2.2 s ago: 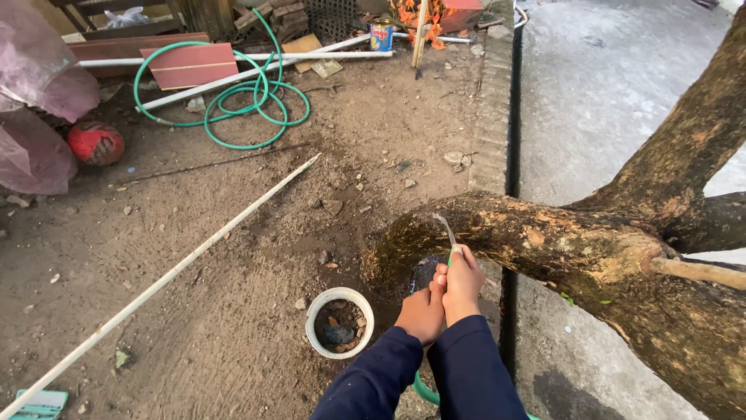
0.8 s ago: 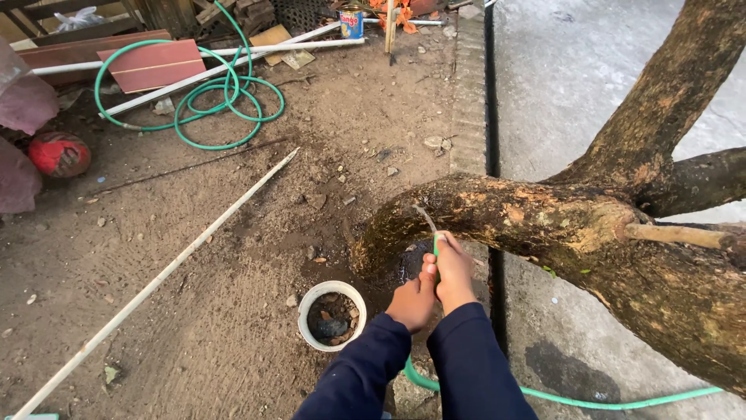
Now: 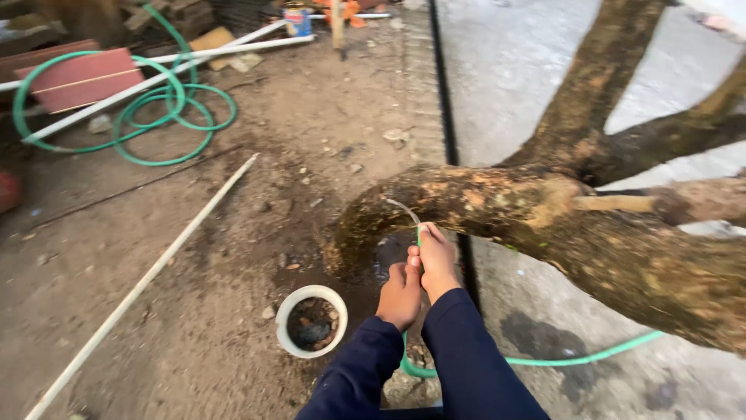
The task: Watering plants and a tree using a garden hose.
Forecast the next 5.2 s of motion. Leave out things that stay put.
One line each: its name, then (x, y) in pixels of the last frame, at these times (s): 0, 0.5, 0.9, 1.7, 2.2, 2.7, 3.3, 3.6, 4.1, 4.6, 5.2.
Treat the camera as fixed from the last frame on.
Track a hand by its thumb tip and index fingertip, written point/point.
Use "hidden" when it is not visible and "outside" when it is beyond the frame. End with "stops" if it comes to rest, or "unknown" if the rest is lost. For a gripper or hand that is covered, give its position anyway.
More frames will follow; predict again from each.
green garden hose: (420, 239) (479, 263) (462, 269) (408, 279) (410, 277) (404, 281) (383, 283) stops
left hand: (414, 260)/(409, 268) (477, 232)/(477, 241) (457, 227)/(466, 249) (402, 244)/(411, 266) (403, 240)/(414, 263) (395, 243)/(407, 267) (376, 242)/(388, 272) (374, 242)/(389, 265) (371, 239)/(384, 266) (378, 240)/(390, 266) (374, 238)/(391, 262)
right hand: (424, 227)/(419, 224) (487, 210)/(482, 202) (453, 221)/(447, 219) (392, 232)/(383, 230) (394, 232)/(387, 229) (391, 235)/(385, 233) (377, 235)/(372, 231) (378, 236)/(373, 232) (378, 234)/(373, 230) (384, 234)/(379, 230) (377, 232)/(372, 229)

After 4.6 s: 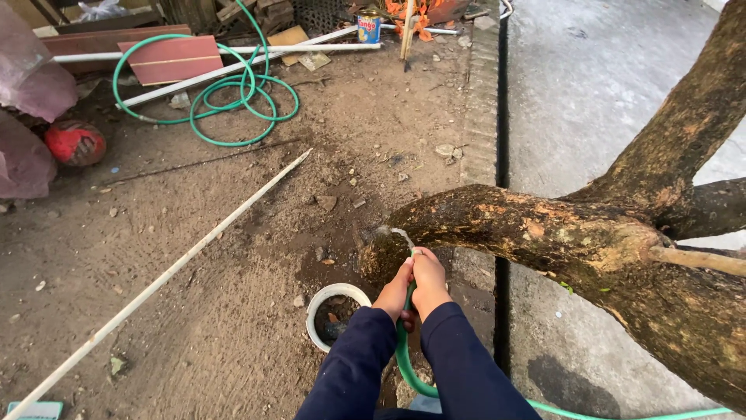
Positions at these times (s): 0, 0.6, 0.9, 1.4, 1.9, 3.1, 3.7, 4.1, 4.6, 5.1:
green garden hose: (409, 297) (405, 297) (411, 300) (432, 304) (441, 308) (476, 299) (477, 261) (472, 240) (464, 224) (450, 220)
left hand: (409, 258)/(417, 286) (406, 256)/(418, 283) (412, 257)/(428, 286) (428, 264)/(447, 290) (436, 267)/(456, 294) (477, 267)/(486, 290) (483, 269)/(493, 293) (478, 248)/(488, 279) (468, 231)/(479, 262) (452, 227)/(465, 260)
right hand: (416, 252)/(411, 247) (409, 249)/(404, 245) (413, 251)/(407, 245) (419, 255)/(412, 249) (425, 255)/(417, 253) (466, 250)/(459, 249) (476, 249)/(467, 247) (472, 232)/(464, 231) (463, 216)/(455, 214) (451, 212)/(442, 211)

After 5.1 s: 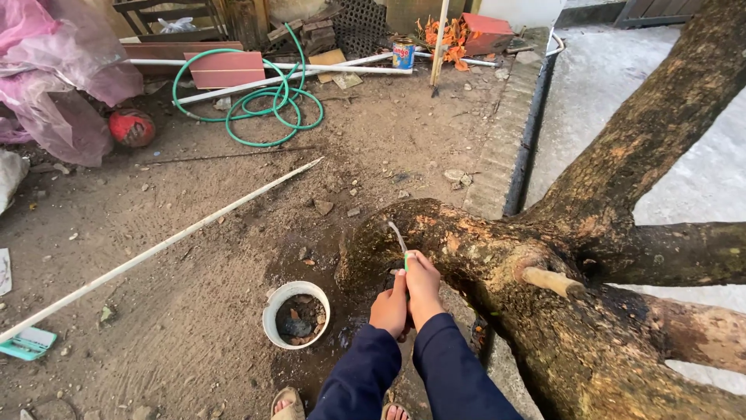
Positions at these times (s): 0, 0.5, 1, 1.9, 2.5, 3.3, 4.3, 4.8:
green garden hose: (406, 262) (399, 257) (398, 262) (406, 266) (439, 278) (463, 293) (458, 306) (454, 303)
left hand: (399, 270)/(411, 307) (393, 262)/(405, 300) (392, 269)/(407, 306) (401, 274)/(419, 310) (432, 283)/(441, 321) (460, 300)/(465, 334) (459, 312)/(470, 356) (455, 313)/(467, 355)
right hand: (410, 253)/(403, 251) (403, 247)/(399, 246) (401, 253)/(394, 254) (409, 256)/(402, 256) (445, 269)/(439, 264) (468, 284)/(461, 280) (459, 296)/(452, 292) (456, 295)/(449, 290)

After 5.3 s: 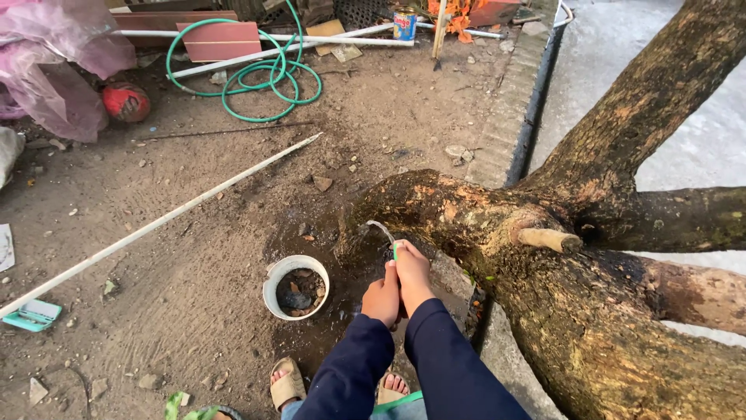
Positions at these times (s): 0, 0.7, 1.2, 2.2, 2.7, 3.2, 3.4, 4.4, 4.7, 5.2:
green garden hose: (395, 253) (396, 239) (411, 239) (415, 245) (413, 251) (403, 249) (409, 253) (416, 268) (418, 264) (400, 248)
left hand: (390, 260)/(402, 297) (390, 246)/(401, 282) (405, 242)/(411, 274) (408, 250)/(412, 280) (407, 256)/(416, 290) (397, 255)/(409, 289) (403, 258)/(415, 297) (414, 273)/(426, 312) (415, 268)/(426, 306) (398, 256)/(413, 291)
right hand: (399, 243)/(391, 245) (400, 229)/(394, 229) (416, 228)/(412, 227) (419, 235)/(415, 234) (418, 243)/(414, 240) (406, 241)/(401, 240) (413, 246)/(409, 246) (420, 263)/(416, 261) (422, 256)/(417, 254) (404, 241)/(398, 241)

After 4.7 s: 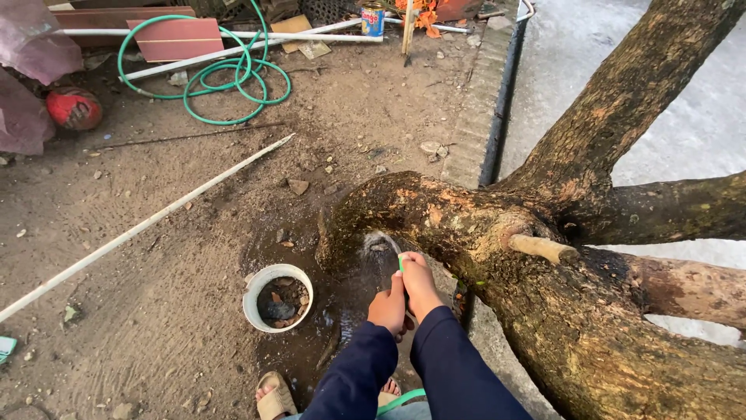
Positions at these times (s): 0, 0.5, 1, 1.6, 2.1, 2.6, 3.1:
green garden hose: (401, 265) (383, 250) (404, 242) (402, 234) (395, 284) (397, 298) (402, 302)
left hand: (398, 270)/(411, 307) (381, 259)/(398, 293) (397, 250)/(411, 287) (397, 243)/(411, 281) (385, 250)/(408, 286) (387, 256)/(413, 291) (394, 261)/(417, 295)
right hand: (405, 256)/(400, 255) (386, 243)/(380, 242) (407, 236)/(401, 235) (405, 227)/(401, 225) (393, 234)/(387, 233) (388, 239)/(381, 241) (397, 245)/(392, 246)

